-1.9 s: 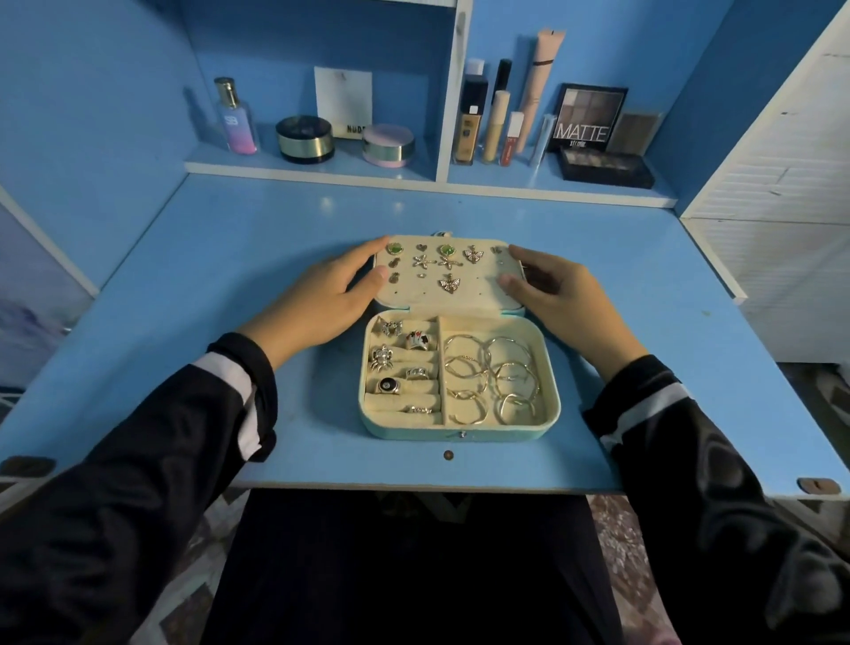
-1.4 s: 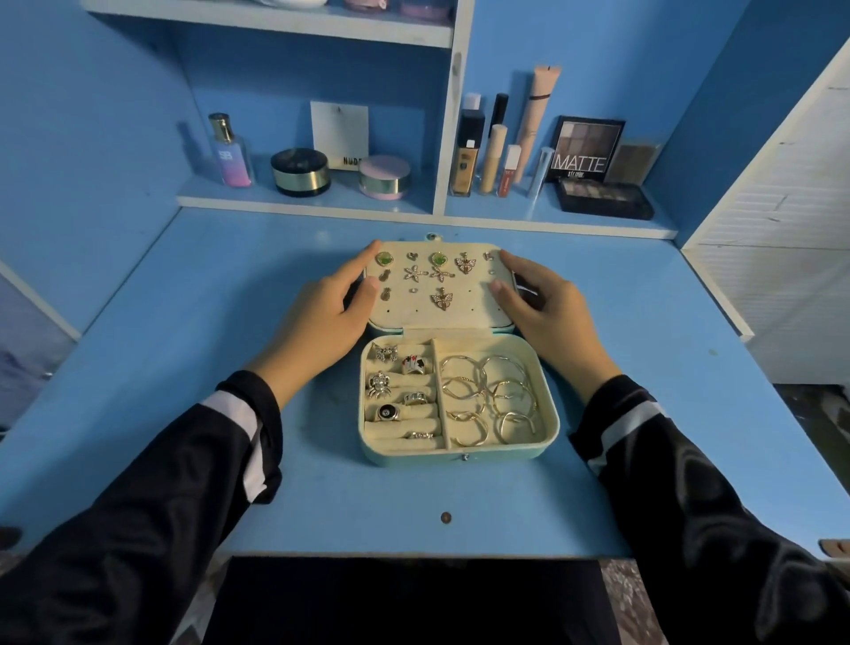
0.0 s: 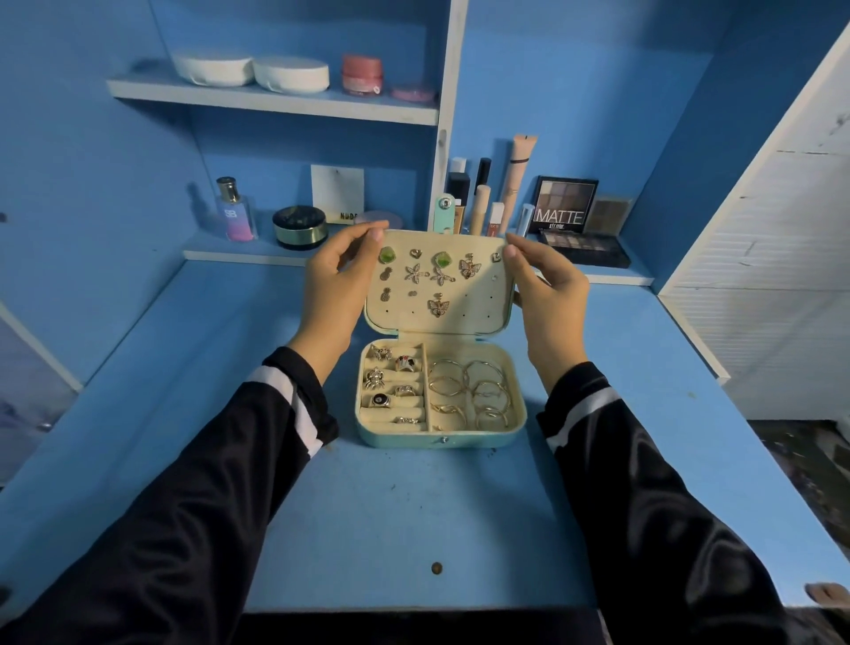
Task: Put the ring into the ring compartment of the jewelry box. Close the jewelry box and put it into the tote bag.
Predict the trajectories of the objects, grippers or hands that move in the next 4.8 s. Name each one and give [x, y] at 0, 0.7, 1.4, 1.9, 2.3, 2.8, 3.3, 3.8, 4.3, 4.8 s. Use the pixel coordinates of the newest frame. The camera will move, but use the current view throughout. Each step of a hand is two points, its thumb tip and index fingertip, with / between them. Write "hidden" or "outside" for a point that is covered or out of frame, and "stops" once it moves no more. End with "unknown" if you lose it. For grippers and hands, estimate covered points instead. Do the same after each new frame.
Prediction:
mint green jewelry box: [440, 352] [441, 363] [442, 387] [442, 386] [440, 391] [441, 384] [447, 362] [447, 362] [448, 355] [443, 356]
left hand: [379, 230]/[387, 222] [373, 263]/[376, 236] [368, 347]/[369, 304] [363, 399]/[374, 380] [374, 428]/[377, 397] [382, 426]/[382, 365] [390, 400]/[389, 348] [393, 406]/[388, 351] [404, 392]/[395, 355] [397, 383]/[393, 327]
right hand: [510, 250]/[506, 238] [523, 278]/[523, 255] [526, 358]/[537, 310] [517, 416]/[524, 364] [512, 431]/[516, 378] [501, 431]/[508, 373] [501, 410]/[507, 354] [500, 409]/[504, 358] [496, 398]/[503, 347] [473, 391]/[480, 345]

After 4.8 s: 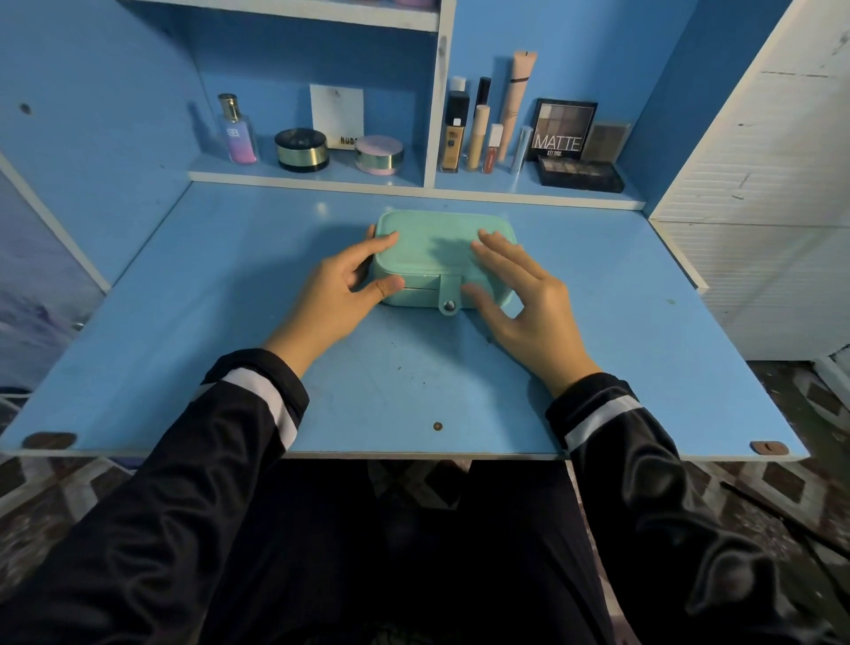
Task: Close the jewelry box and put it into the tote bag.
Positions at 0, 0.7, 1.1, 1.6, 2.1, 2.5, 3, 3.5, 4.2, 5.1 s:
mint green jewelry box: [444, 257] [441, 259] [440, 259] [439, 260] [442, 258] [447, 258] [489, 242] [558, 220] [565, 214] [518, 145]
left hand: [401, 283]/[396, 231] [399, 285]/[394, 232] [396, 289]/[392, 237] [395, 289]/[392, 234] [398, 276]/[383, 228] [393, 264]/[372, 223] [441, 255]/[430, 215] [518, 229]/[495, 196] [531, 221]/[504, 190] outside
right hand: [471, 287]/[477, 245] [448, 297]/[450, 251] [449, 297]/[448, 254] [452, 287]/[448, 256] [453, 290]/[459, 247] [475, 283]/[516, 236] [516, 259]/[532, 225] [585, 236]/[597, 208] [589, 231]/[605, 207] outside

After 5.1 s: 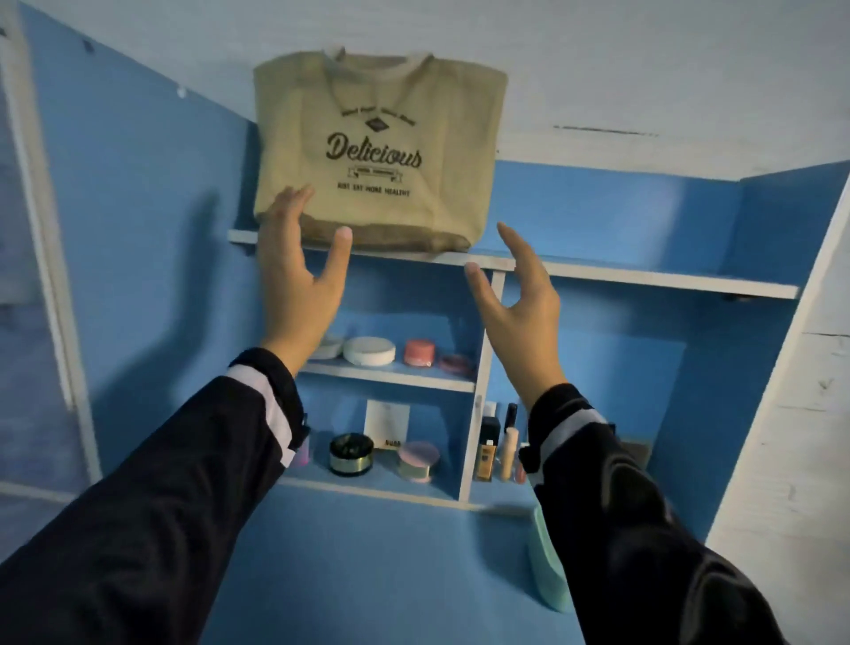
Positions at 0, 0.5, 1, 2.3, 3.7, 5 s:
beige zippered tote bag: [377, 154] [375, 154] [389, 153] [412, 175] [403, 545] [407, 546]
left hand: [340, 230]/[312, 196] [309, 193]/[280, 145] [315, 197]/[290, 148] [314, 203]/[249, 111] [314, 563]/[284, 490] [273, 464]/[270, 429]
right hand: [473, 264]/[498, 227] [445, 201]/[472, 157] [460, 200]/[482, 156] [515, 213]/[568, 130] [496, 555]/[524, 493] [557, 460]/[544, 458]

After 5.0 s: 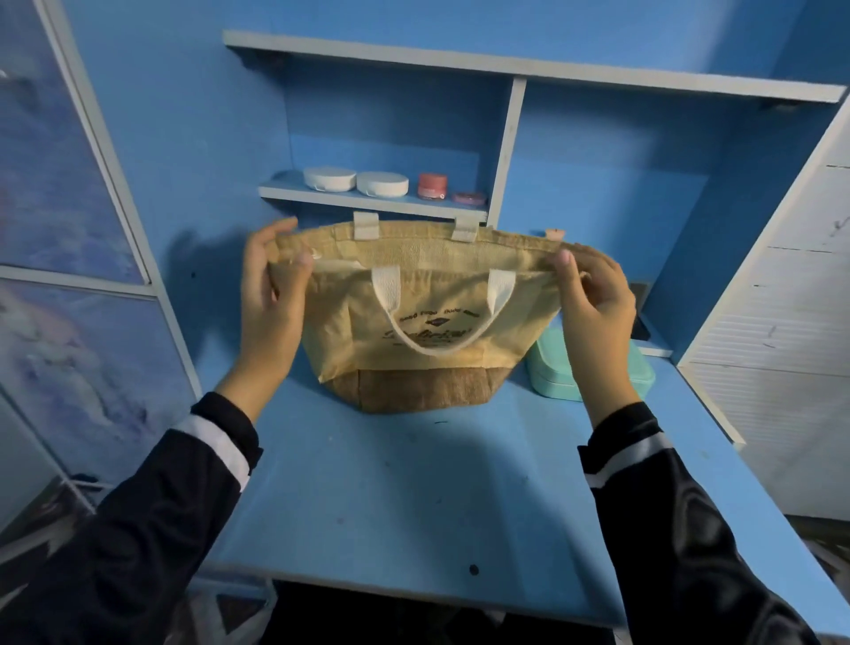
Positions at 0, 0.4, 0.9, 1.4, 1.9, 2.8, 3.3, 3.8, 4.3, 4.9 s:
beige zippered tote bag: [428, 317] [428, 340] [441, 351] [438, 352] [440, 350] [446, 352] [447, 352] [445, 353] [443, 348] [433, 342]
left hand: [307, 252]/[300, 225] [342, 346]/[328, 308] [352, 364]/[334, 316] [340, 370]/[305, 312] [342, 366]/[309, 313] [344, 372]/[318, 321] [343, 373]/[332, 330] [332, 371]/[325, 327] [336, 368]/[327, 321] [371, 340]/[361, 301]
right hand: [563, 256]/[551, 260] [560, 341]/[559, 329] [432, 352]/[430, 329] [375, 357]/[364, 333] [361, 347]/[356, 322] [345, 347]/[351, 341] [347, 352]/[346, 348] [375, 349]/[360, 344] [448, 351]/[436, 342] [440, 342]/[433, 335]

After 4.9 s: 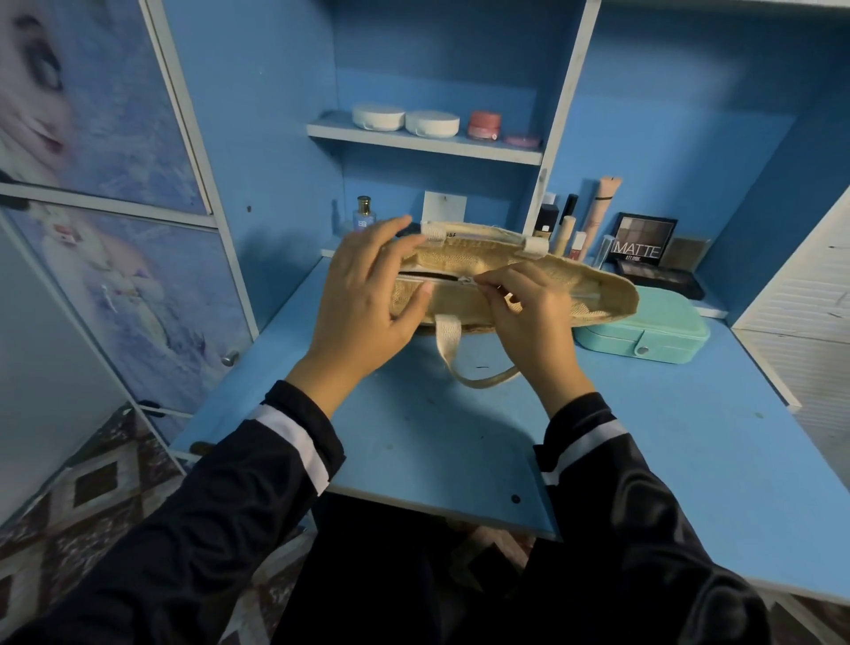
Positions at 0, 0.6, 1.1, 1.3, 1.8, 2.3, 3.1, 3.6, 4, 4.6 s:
beige zippered tote bag: [485, 282] [479, 285] [482, 293] [484, 294] [484, 302] [483, 300] [484, 302] [484, 310] [481, 315] [478, 319]
left hand: [424, 276]/[415, 236] [460, 300]/[443, 227] [471, 320]/[461, 231] [496, 324]/[498, 234] [508, 341]/[508, 247] [503, 341]/[508, 246] [493, 325]/[505, 250] [468, 269]/[505, 250] [462, 276]/[493, 255] [463, 272]/[483, 258]
right hand: [490, 284]/[483, 277] [517, 286]/[510, 282] [561, 300]/[553, 297] [562, 300]/[555, 297] [583, 307]/[575, 303] [603, 306]/[599, 303] [618, 315]/[609, 306] [613, 321]/[607, 311] [533, 324]/[533, 311] [461, 355]/[454, 323]

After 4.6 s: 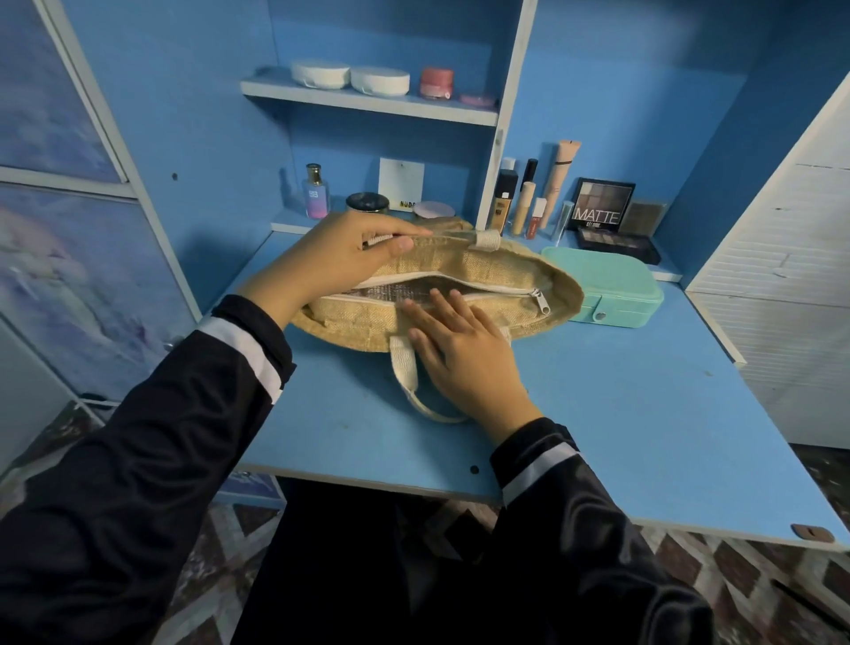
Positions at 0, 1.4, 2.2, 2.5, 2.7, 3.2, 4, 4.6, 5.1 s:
beige zippered tote bag: [433, 290] [439, 275] [438, 276] [440, 278] [437, 265] [429, 253] [422, 271] [430, 276] [459, 295]
left hand: [413, 241]/[435, 225] [413, 185]/[431, 180] [405, 198]/[442, 201] [400, 203]/[446, 196] [400, 177]/[438, 164] [379, 143]/[422, 130] [393, 183]/[429, 164] [417, 197]/[450, 186] [461, 218]/[498, 205]
right hand: [417, 328]/[410, 296] [381, 299]/[391, 265] [379, 289]/[394, 261] [377, 296]/[393, 265] [376, 298]/[390, 268] [365, 289]/[375, 265] [361, 299]/[372, 269] [397, 312]/[403, 276] [539, 322]/[544, 295]

